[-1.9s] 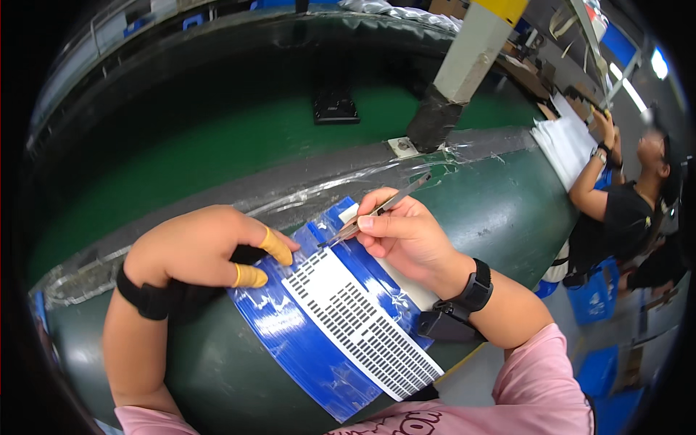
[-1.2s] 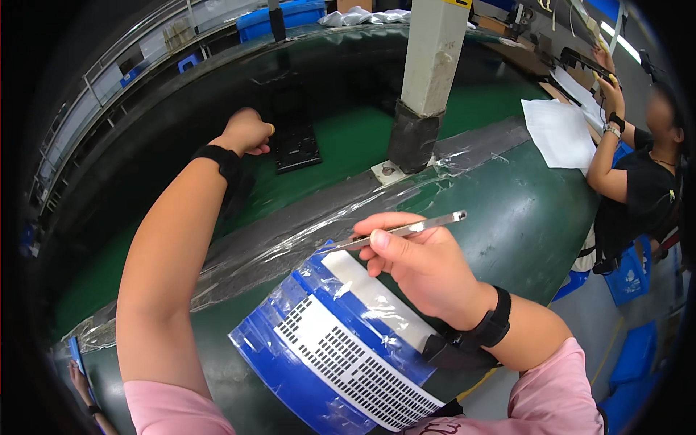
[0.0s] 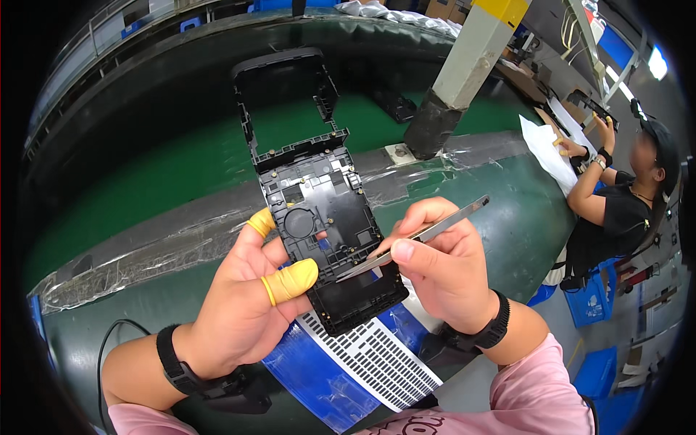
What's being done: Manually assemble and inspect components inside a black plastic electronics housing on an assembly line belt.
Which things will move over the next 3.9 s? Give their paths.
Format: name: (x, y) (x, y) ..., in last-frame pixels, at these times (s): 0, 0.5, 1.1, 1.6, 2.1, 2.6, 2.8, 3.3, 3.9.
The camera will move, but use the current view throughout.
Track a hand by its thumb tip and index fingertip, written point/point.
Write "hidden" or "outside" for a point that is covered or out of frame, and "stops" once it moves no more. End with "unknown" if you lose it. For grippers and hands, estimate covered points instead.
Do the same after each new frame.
metal tweezers: (413, 240) (414, 242) (412, 244) (413, 246) (410, 243) (409, 245) (416, 237) (362, 242) (408, 234)
black plastic housing: (312, 194) (316, 200) (314, 202) (314, 204) (314, 203) (310, 199) (239, 152) (215, 135) (286, 190)
left hand: (313, 265)/(304, 206) (320, 270)/(307, 209) (320, 275)/(304, 209) (321, 278)/(306, 213) (325, 279)/(307, 212) (323, 276)/(293, 204) (256, 206)/(234, 153) (182, 143)/(194, 121) (268, 210)/(272, 177)
right hand: (403, 250)/(406, 225) (399, 253)/(405, 231) (403, 254)/(406, 232) (397, 255)/(401, 234) (397, 254)/(400, 233) (405, 249)/(407, 231) (397, 244)/(399, 235) (335, 262)/(336, 255) (390, 246)/(386, 221)

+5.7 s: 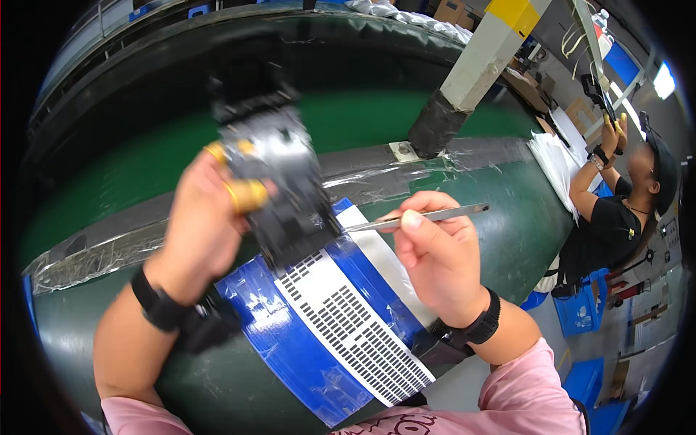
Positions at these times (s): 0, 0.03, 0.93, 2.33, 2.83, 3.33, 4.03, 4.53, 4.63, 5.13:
metal tweezers: (416, 219) (421, 216) (369, 236) (391, 249) (391, 251) (388, 255) (404, 204) (376, 225) (363, 232) (351, 236)
black plastic housing: (270, 154) (251, 138) hidden (63, 199) stops
black plastic housing: hidden hidden (214, 103) (297, 221) (296, 225) (294, 218) (291, 217) (231, 172) (203, 155) (205, 155)
left hand: (266, 197)/(261, 156) (239, 166)/(237, 134) (205, 79)/(201, 87) (295, 261)/(298, 219) (297, 267)/(298, 223) (318, 308)/(295, 221) (298, 276)/(290, 210) (223, 197)/(229, 157) (194, 172)/(207, 141) (192, 168)/(206, 141)
right hand: (402, 222)/(398, 208) (410, 217)/(405, 205) (347, 249)/(348, 241) (377, 265)/(375, 240) (375, 267)/(374, 245) (364, 275)/(362, 255) (400, 199)/(398, 198) (351, 239)/(352, 234) (345, 243)/(345, 239) (331, 252)/(331, 244)

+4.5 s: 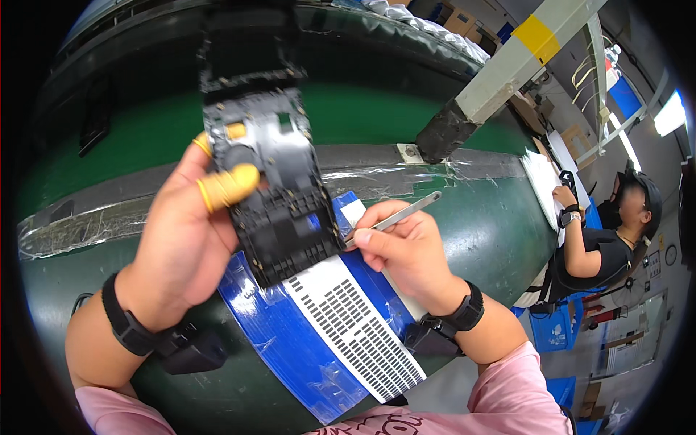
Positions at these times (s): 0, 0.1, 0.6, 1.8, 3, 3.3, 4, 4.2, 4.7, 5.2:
metal tweezers: (389, 221) (375, 226) (363, 229) (403, 236) (401, 236) (396, 238) (392, 217) (379, 220) (374, 216) (379, 221)
black plastic housing: (264, 144) (236, 120) (231, 123) (325, 216) (324, 219) (321, 223) (210, 102) stops
left hand: (248, 170)/(255, 130) (218, 139)/(234, 109) (211, 136)/(228, 111) (314, 259)/(320, 207) (319, 265)/(321, 216) (321, 270)/(326, 222) (149, 95)/(160, 90) (207, 122)/(218, 98) (251, 278)/(305, 244) (254, 276)/(305, 245)
right hand: (363, 232)/(363, 227) (356, 235)/(356, 231) (341, 243)/(341, 235) (395, 248)/(392, 225) (383, 248)/(381, 230) (377, 247)/(374, 234) (386, 218)/(381, 213) (364, 226)/(363, 216) (355, 227)/(354, 218) (376, 217)/(374, 213)

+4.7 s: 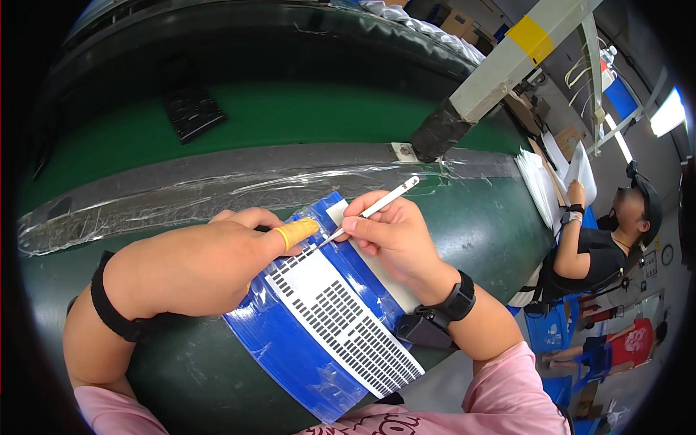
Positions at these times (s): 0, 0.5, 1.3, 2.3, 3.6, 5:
left hand: (247, 273)/(301, 239) (251, 270)/(300, 240) (241, 242)/(290, 201) (254, 245)/(303, 207) (257, 220)/(302, 166) (262, 236)/(294, 178)
right hand: (350, 223)/(349, 214) (371, 214)/(368, 209) (376, 208)/(373, 206) stops

